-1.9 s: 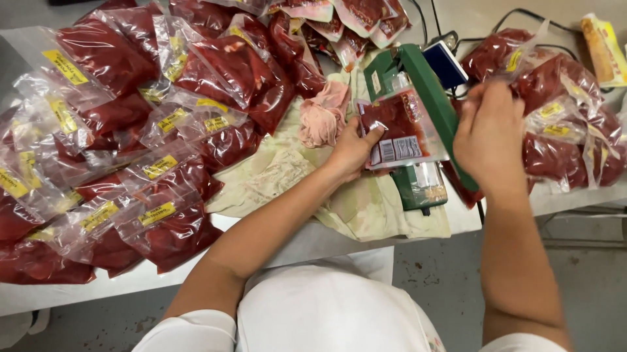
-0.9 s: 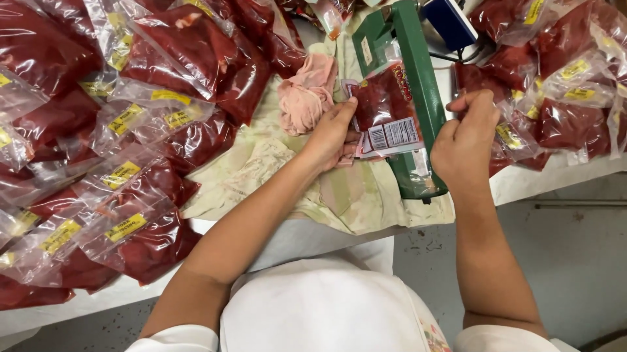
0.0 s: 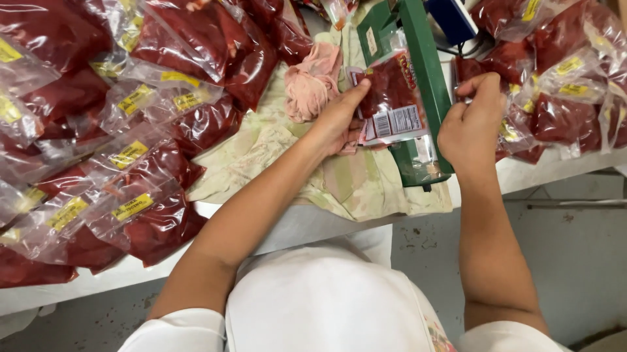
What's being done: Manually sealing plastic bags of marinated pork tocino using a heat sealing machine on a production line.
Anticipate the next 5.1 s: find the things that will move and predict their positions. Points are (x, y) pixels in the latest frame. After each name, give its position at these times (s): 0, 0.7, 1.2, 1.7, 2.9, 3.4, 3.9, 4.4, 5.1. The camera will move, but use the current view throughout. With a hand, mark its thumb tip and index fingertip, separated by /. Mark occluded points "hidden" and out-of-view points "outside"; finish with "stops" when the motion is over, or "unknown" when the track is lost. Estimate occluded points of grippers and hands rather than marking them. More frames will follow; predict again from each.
printed pork tocino pouch: (394, 100) (318, 146) (289, 169) (287, 171) (303, 169) (327, 177) (404, 149) (393, 101) (393, 102)
green heat sealer lever arm: (429, 78) (447, 89) (447, 89) (447, 89) (447, 89) (447, 89) (447, 89) (447, 89) (430, 85)
left hand: (370, 81)/(373, 92) (311, 125)/(319, 113) (284, 159)/(290, 148) (292, 158)/(297, 152) (308, 176)/(318, 145) (296, 154)/(295, 123) (387, 155)/(385, 137) (382, 104)/(377, 96) (384, 102)/(380, 94)
right hand: (466, 110)/(462, 98) (374, 149)/(356, 152) (348, 183)/(322, 180) (349, 187)/(322, 185) (331, 175)/(331, 183) (341, 177)/(338, 184) (463, 129)/(466, 133) (519, 53)/(506, 46) (482, 106)/(471, 84)

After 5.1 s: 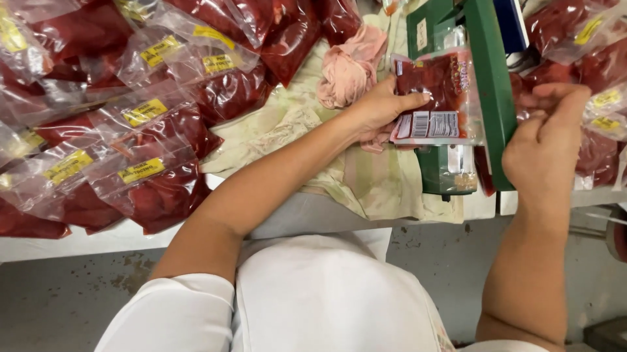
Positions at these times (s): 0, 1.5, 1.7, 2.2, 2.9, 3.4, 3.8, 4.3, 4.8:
printed pork tocino pouch: (436, 98) (433, 93) (433, 93) (431, 94) (390, 142) (380, 150) (382, 152) (381, 150) (376, 145)
green heat sealer lever arm: (493, 88) (480, 85) (479, 86) (495, 83) (517, 94) stops
left hand: (428, 97)/(423, 86) (423, 77)/(415, 88) (423, 77)/(416, 88) (427, 77)/(420, 80) (393, 116)/(397, 111) (390, 121)/(390, 121) stops
right hand: (538, 119)/(533, 94) (510, 131)/(507, 110) (511, 132)/(507, 110) (547, 111)/(559, 79) (441, 168)/(419, 146) (430, 172)/(412, 160) (433, 173)/(416, 162) (425, 173)/(411, 164) (416, 182)/(406, 177)

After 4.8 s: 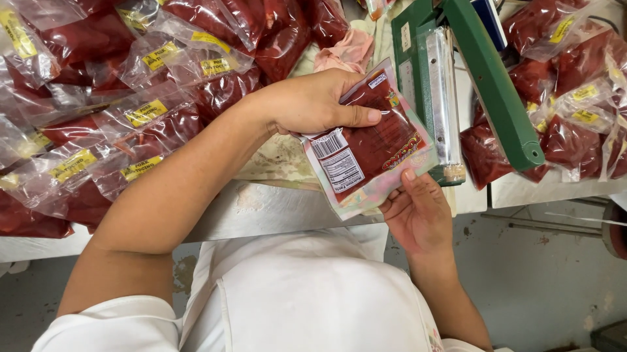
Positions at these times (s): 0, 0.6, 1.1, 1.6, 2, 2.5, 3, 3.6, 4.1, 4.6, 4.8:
printed pork tocino pouch: (368, 140) (367, 140) (367, 140) (331, 155) (328, 154) (325, 140) (375, 186) (433, 115) (427, 96) (417, 93) (420, 96)
green heat sealer lever arm: (495, 81) (495, 81) (495, 81) (495, 81) (495, 81) (495, 81) (495, 81) (495, 81) (476, 86) (463, 79) (465, 81)
left hand: (382, 116)/(377, 119) (383, 118)/(378, 120) (377, 118)/(373, 120) (344, 143)/(354, 130) (340, 159)/(357, 137) (333, 165)/(331, 166) (332, 136)/(331, 105) (411, 131)/(403, 113) (410, 106)/(405, 94) (410, 98)/(400, 98) (405, 91)/(399, 98)
right hand: (409, 174)/(398, 170) (406, 178)/(397, 174) (406, 172)/(395, 171) (364, 171)/(367, 182) (367, 173)/(370, 185) (370, 168)/(389, 140) (386, 190)/(384, 198) (465, 113)/(477, 108) (526, 100)/(525, 76) (495, 130)/(493, 109) (497, 128)/(494, 109)

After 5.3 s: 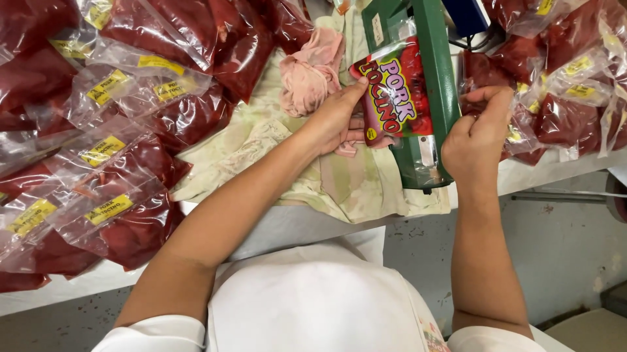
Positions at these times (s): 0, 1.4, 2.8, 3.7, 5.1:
printed pork tocino pouch: (394, 94) (333, 173) (294, 161) stops
green heat sealer lever arm: (439, 80) (476, 94) stops
left hand: (366, 78)/(378, 92) (325, 146)/(330, 145) (301, 169)/(308, 135) (301, 170)/(307, 137) (312, 197)/(310, 148)
right hand: (478, 124)/(472, 103) (371, 181)/(355, 180) (323, 156)/(316, 162) stops

